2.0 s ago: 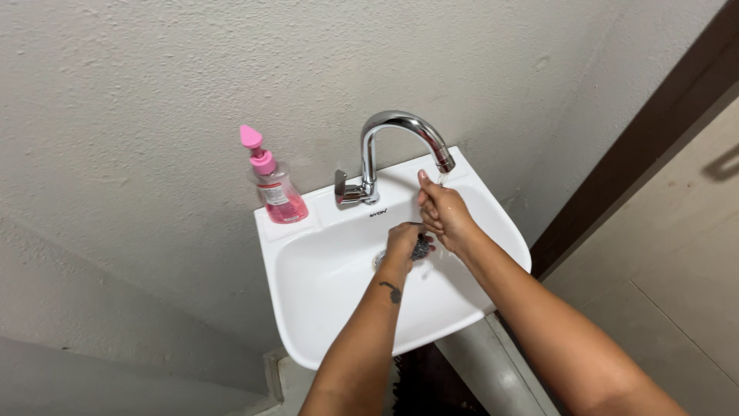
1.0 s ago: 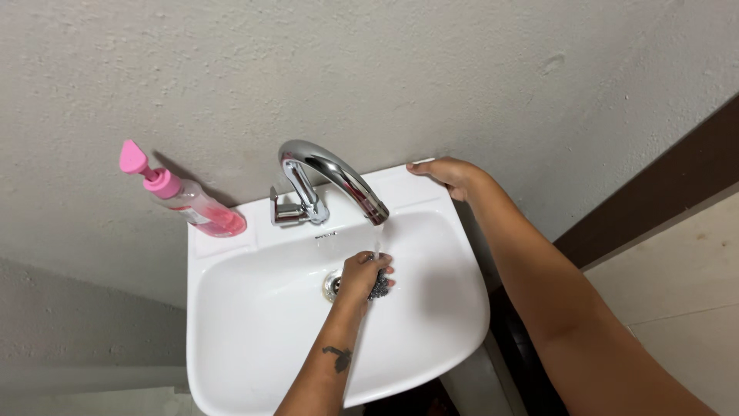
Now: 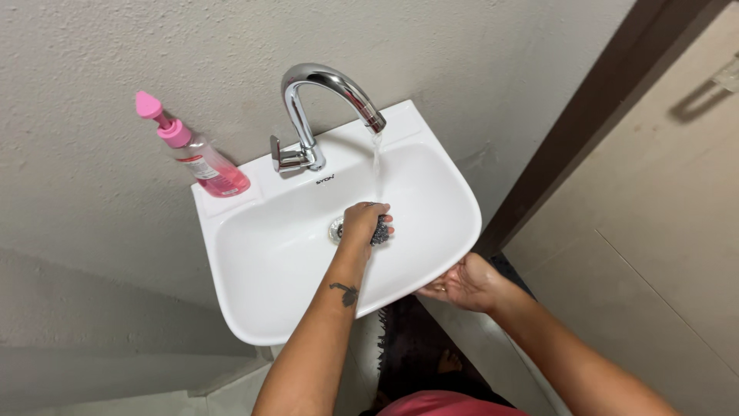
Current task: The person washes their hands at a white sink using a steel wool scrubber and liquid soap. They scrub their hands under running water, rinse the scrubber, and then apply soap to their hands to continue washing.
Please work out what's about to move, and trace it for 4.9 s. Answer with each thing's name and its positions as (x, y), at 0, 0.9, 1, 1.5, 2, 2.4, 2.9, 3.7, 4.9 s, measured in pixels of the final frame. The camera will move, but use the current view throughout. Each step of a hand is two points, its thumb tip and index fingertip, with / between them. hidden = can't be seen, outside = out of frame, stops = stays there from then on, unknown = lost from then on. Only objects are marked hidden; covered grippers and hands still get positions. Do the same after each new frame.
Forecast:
steel wool scrubber: (379, 231) (345, 254) (345, 255) (374, 265) (386, 239) (365, 224) (377, 223) (373, 223) (377, 231)
left hand: (386, 207)/(386, 210) (348, 229)/(350, 232) (348, 229)/(350, 232) (399, 232)/(399, 241) (400, 201)/(405, 226) (370, 191)/(378, 196) (378, 196)/(382, 200) (378, 193)/(380, 199) (387, 201)/(388, 210)
right hand: (444, 249)/(418, 262) (361, 134)/(370, 162) (360, 134)/(370, 163) (347, 154)/(352, 172) (367, 145)/(358, 146) (359, 144)/(350, 156) (398, 210)/(381, 205) (394, 109)/(414, 118) (432, 272)/(405, 289)

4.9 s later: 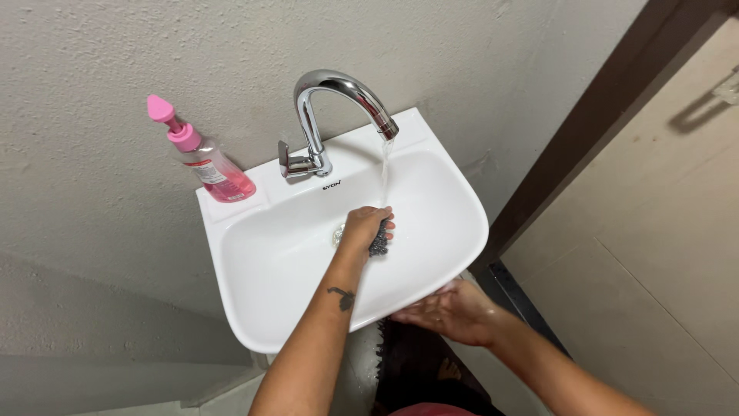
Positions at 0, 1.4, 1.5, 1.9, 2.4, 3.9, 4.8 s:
steel wool scrubber: (379, 239) (371, 231) (379, 227) (384, 231) (347, 261) (340, 268) (345, 269)
left hand: (389, 209)/(390, 218) (376, 214)/(378, 217) (383, 210)/(387, 210) (393, 203)/(388, 226) (359, 234)/(349, 245) (348, 236)/(344, 252) (353, 239)/(350, 256)
right hand: (435, 280)/(408, 298) (360, 197)/(373, 203) (374, 199)/(372, 204) (404, 159)/(402, 147) (376, 162)/(387, 152) (400, 188)/(387, 184) (363, 150)/(349, 154)

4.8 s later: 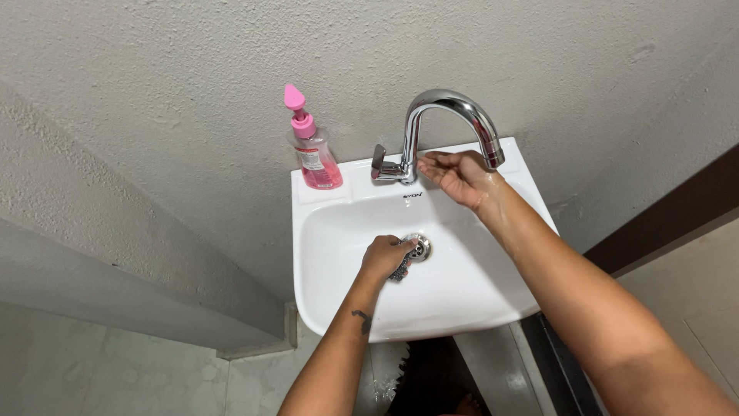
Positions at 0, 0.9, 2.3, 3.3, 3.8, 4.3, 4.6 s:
steel wool scrubber: (401, 267) (398, 270) (370, 262) (374, 266) (381, 266) (384, 265) (392, 254)
left hand: (416, 240)/(408, 256) (410, 243)/(404, 257) (383, 238)/(369, 249) (390, 243)/(375, 254) (399, 245)/(386, 255) (403, 246)/(386, 248) (405, 256)/(391, 245)
right hand: (446, 157)/(430, 158) (466, 202)/(451, 200) (460, 194)/(457, 204) (443, 262)/(447, 226) (433, 218)/(429, 228) (444, 278)/(445, 244) (444, 221)/(443, 232)

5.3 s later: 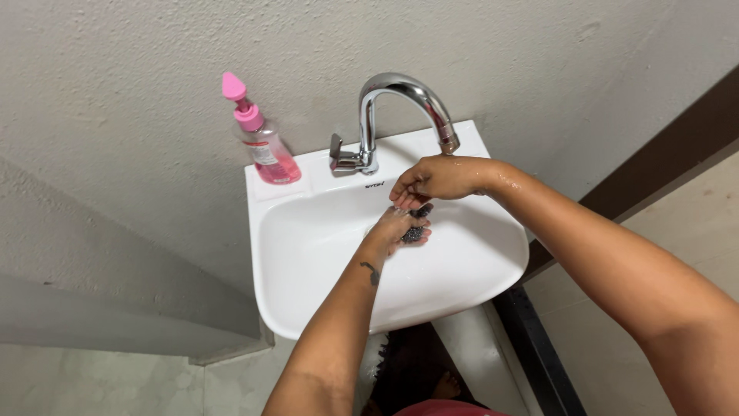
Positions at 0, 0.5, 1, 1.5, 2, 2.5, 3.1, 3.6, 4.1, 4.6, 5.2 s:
steel wool scrubber: (415, 228) (428, 216) (444, 198) (430, 150) (434, 140) stops
left hand: (425, 216)/(422, 210) (414, 197)/(430, 206) (420, 208)/(430, 211) (413, 219)/(420, 217) (398, 236)/(383, 246) (376, 261)/(370, 261) (417, 228)/(402, 208) (432, 213)/(421, 203) (438, 236)/(423, 228) (393, 245)/(382, 238) (385, 260)/(380, 257)
right hand: (414, 189)/(393, 198) (422, 239)/(410, 190) (444, 191)/(442, 186) (447, 160)/(448, 134) (419, 175)/(410, 189) (436, 172)/(429, 178) (451, 202)/(475, 169) (457, 130)/(453, 143) (494, 223)/(462, 226) (432, 300)/(394, 302) (432, 162)/(417, 160)

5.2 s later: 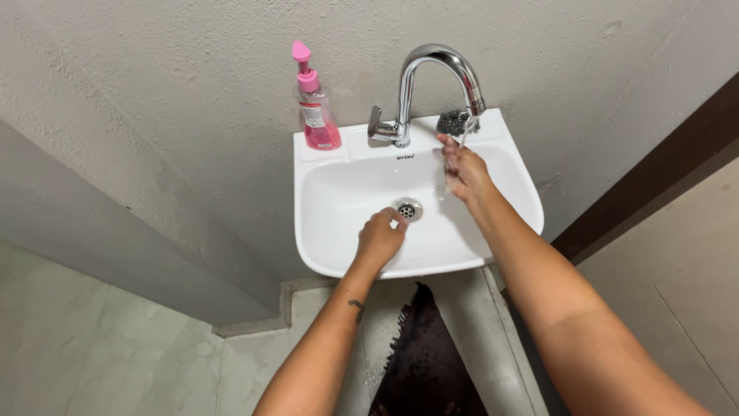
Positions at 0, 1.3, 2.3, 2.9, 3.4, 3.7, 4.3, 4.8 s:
left hand: (404, 222)/(400, 221) (418, 226)/(412, 223) (383, 226)/(381, 227) (432, 280)/(445, 276) (352, 265)/(352, 239) (319, 266)/(313, 250) (428, 188)/(437, 186) (434, 187)/(436, 195)
right hand: (452, 140)/(439, 139) (512, 222)/(515, 216) (463, 143)/(452, 137) (440, 197)/(434, 185) (454, 207)/(447, 208) (452, 202)/(443, 207) (466, 148)/(450, 161) (463, 158)/(452, 159)

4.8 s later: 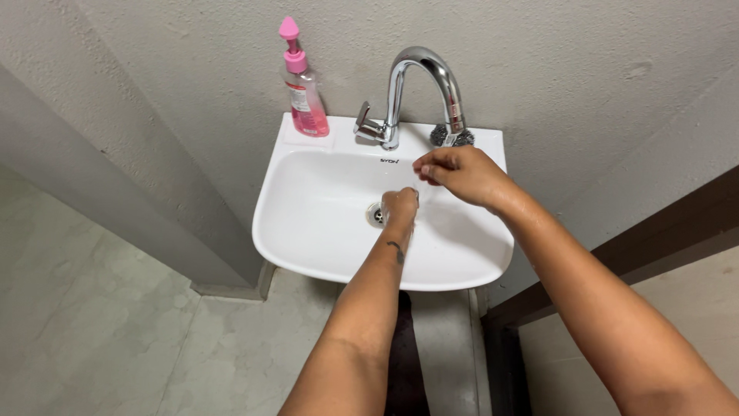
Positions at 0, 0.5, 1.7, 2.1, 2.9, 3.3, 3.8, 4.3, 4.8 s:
left hand: (413, 197)/(415, 205) (347, 201)/(339, 185) (325, 241)/(322, 230) (447, 252)/(455, 263) (425, 219)/(419, 228) (390, 247)/(387, 245) (313, 224)/(316, 219) (304, 235)/(312, 229) (304, 231)/(312, 228)
right hand: (428, 171)/(420, 169) (417, 296)/(405, 266) (407, 248)/(407, 258) (437, 186)/(423, 190) (438, 142)/(430, 157) (433, 225)/(420, 237) (372, 283)/(373, 268) (392, 235)/(404, 208) (420, 168)/(416, 180)

